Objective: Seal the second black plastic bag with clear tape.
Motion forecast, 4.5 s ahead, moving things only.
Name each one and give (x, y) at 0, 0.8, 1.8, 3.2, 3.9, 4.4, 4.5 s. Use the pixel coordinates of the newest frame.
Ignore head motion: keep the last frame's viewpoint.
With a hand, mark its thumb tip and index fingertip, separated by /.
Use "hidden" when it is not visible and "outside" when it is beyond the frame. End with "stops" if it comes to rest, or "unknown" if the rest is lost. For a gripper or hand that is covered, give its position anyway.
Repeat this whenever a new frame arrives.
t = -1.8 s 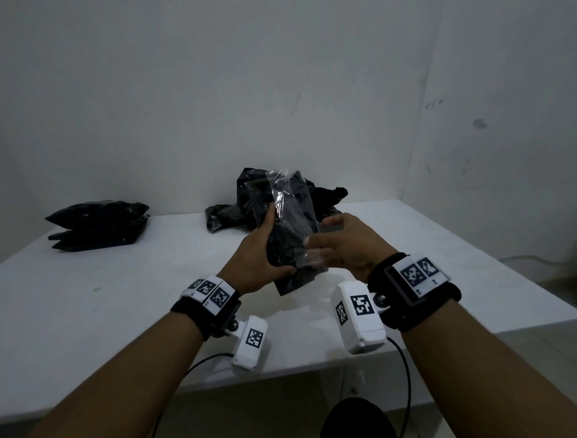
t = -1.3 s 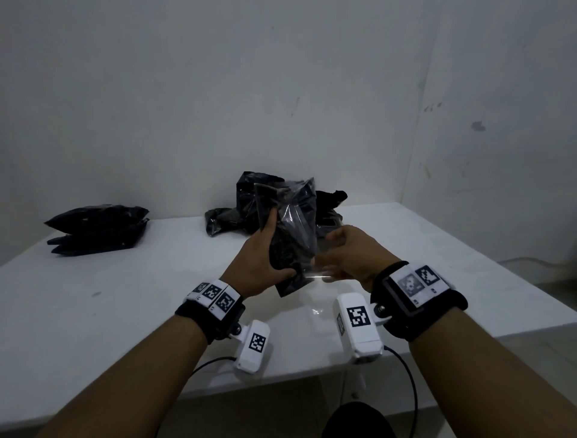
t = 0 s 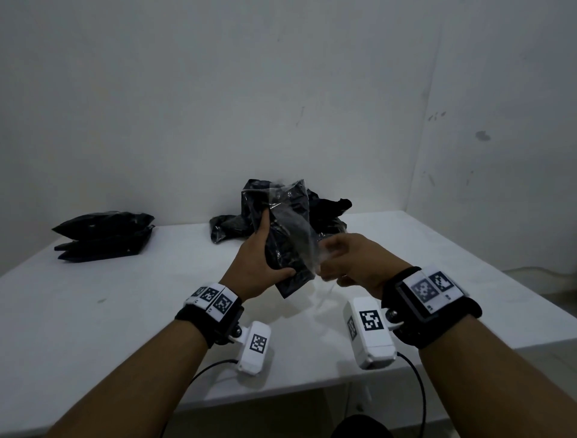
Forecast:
black plastic bag: (286, 241) (276, 248) (280, 250) (284, 253) (286, 261) stops
clear tape strip: (297, 230) (289, 243) (285, 236) (278, 240) (287, 245) stops
left hand: (294, 271)/(264, 206) (285, 282)/(257, 216) (289, 285)/(259, 218) (266, 206)/(255, 197) (260, 199)/(260, 201) (280, 205)/(277, 214) (283, 218)/(276, 209)
right hand: (320, 272)/(316, 254) (307, 286)/(307, 272) (295, 273)/(314, 274) (291, 273)/(296, 250) (297, 278)/(296, 255) (291, 279)/(297, 252) (293, 284)/(296, 254)

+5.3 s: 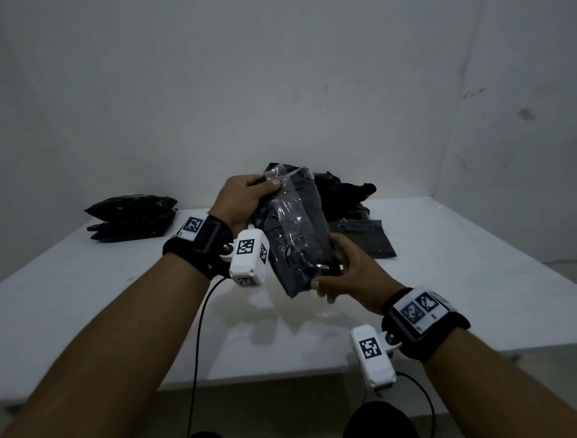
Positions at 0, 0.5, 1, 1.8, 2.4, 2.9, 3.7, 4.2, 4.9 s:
black plastic bag: (298, 231) (292, 221) (291, 208) (299, 219) (301, 221) (304, 228) (293, 241) (287, 235) (287, 246)
clear tape strip: (294, 221) (285, 211) (288, 200) (294, 217) (296, 224) (298, 227) (294, 243) (287, 233) (288, 245)
left hand: (278, 184)/(281, 186) (267, 169)/(271, 177) (259, 164)/(263, 171) (250, 183)/(251, 192) (245, 203)/(255, 204) (267, 223)/(267, 216) (241, 209)/(263, 223) (236, 204)/(260, 219) (236, 209)/(244, 239)
right hand: (311, 284)/(315, 241) (310, 280)/(315, 236) (319, 249)/(313, 248) (336, 232)/(321, 235) (336, 231)/(323, 236) (329, 225)/(325, 227) (343, 209)/(321, 217) (350, 210)/(323, 215) (338, 208)/(338, 241)

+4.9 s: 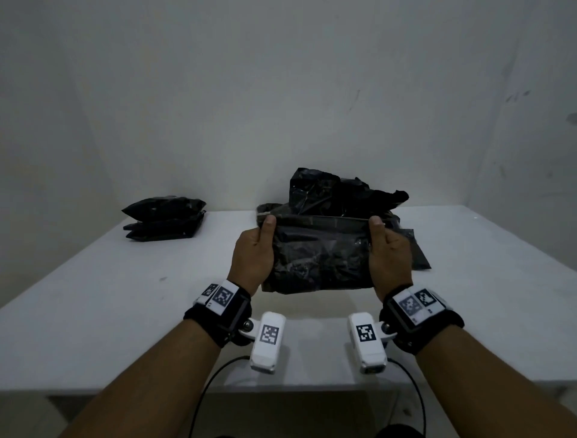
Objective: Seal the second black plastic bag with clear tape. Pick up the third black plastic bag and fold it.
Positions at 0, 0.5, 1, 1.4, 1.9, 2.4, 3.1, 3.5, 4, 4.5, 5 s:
black plastic bag: (321, 255) (302, 256) (263, 251) (231, 222) (175, 185) (159, 190) (154, 193) (161, 193) stops
black plastic bag: (417, 251) (417, 251) (417, 251) (417, 251) (417, 251) (417, 251) (417, 251) (417, 251) (417, 251) (372, 252) (354, 236)
clear tape strip: (320, 253) (301, 253) (262, 254) (228, 218) hidden hidden hidden hidden hidden hidden hidden
left hand: (269, 215)/(275, 245) (264, 223)/(273, 239) (223, 220)/(236, 233) (171, 233)/(172, 247) (171, 274)/(135, 257) (172, 278)/(137, 257) (171, 276)/(137, 256) (172, 275)/(137, 256) (260, 262)/(235, 239) (304, 276)/(278, 249) (308, 233)/(311, 244)
right hand: (373, 217)/(373, 252) (337, 217)/(326, 234) (287, 222)/(278, 229) (255, 213)/(257, 218) (199, 178)/(198, 177) (189, 191)/(184, 182) (165, 187)/(176, 192) (176, 185)/(185, 189) (293, 219)/(296, 228) (394, 250)/(416, 236) (371, 228)/(371, 216)

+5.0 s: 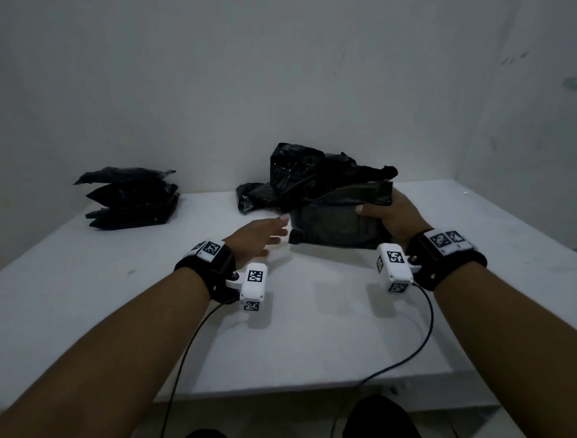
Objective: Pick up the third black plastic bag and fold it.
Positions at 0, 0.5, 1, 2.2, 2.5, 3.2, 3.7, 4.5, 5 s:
black plastic bag: (339, 218) (315, 231) (303, 233) (296, 240) (268, 197) (277, 219) (284, 221) (284, 203) (294, 225)
left hand: (288, 217)/(293, 228) (273, 205)/(279, 206) (266, 191)/(272, 192) (271, 233)/(275, 228) (242, 209)/(246, 203) (284, 173)/(287, 177) (271, 165)/(282, 175) (256, 198)/(266, 194) (260, 211)/(269, 202)
right hand: (358, 209)/(357, 195) (341, 215)/(334, 206) (320, 182)/(317, 186) (288, 171)/(282, 180) (327, 171)/(320, 177) (307, 212)/(305, 205) (315, 202)/(310, 195) (329, 182)/(323, 183) (335, 202)/(328, 194)

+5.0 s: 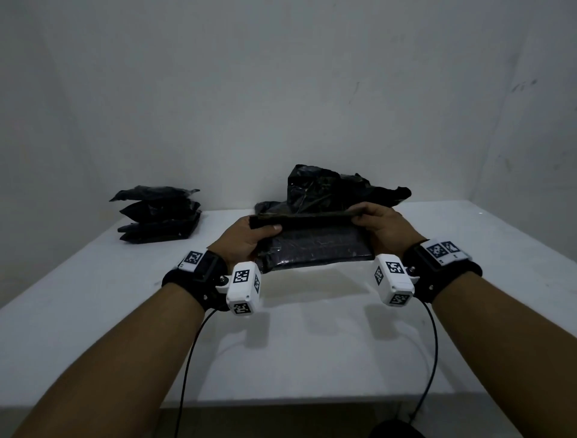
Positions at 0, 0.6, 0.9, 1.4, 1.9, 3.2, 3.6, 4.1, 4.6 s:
black plastic bag: (314, 241) (317, 247) (322, 259) (322, 245) (326, 249) (544, 286) outside outside outside
left hand: (281, 228)/(289, 220) (281, 214)/(297, 233) (290, 264)/(301, 250) (313, 270)/(323, 225) (319, 280)/(321, 213) (489, 321)/(500, 227) (554, 331)/(565, 235) (553, 337)/(564, 244) (532, 329)/(541, 236)
right hand: (351, 220)/(344, 213) (353, 214)/(341, 223) (349, 221)/(353, 211) (336, 214)/(328, 224) (323, 222)/(319, 218) outside outside outside outside

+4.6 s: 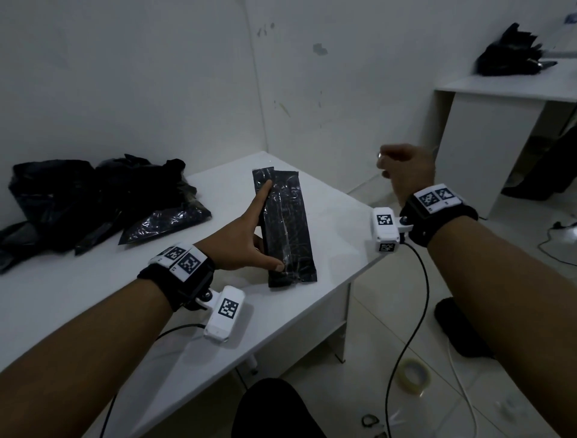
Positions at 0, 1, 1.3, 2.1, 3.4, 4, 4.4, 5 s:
black plastic bag: (286, 227) (115, 270) (60, 299) (49, 365) stops
clear tape strip: (380, 160) (208, 151) (151, 177) (61, 247) (74, 275) (68, 293) (50, 272) (46, 248)
left hand: (283, 267)/(272, 180) (156, 308)/(116, 200) (112, 331)/(65, 223) (74, 363)/(60, 283) (25, 291)/(53, 237) (24, 318)/(55, 269) outside outside
right hand: (379, 161)/(378, 150) (216, 161)/(190, 105) (160, 193)/(123, 136) (73, 247)/(29, 208) (68, 266)/(44, 253) (111, 300)/(84, 268) (101, 300)/(97, 276) (105, 312)/(86, 300)

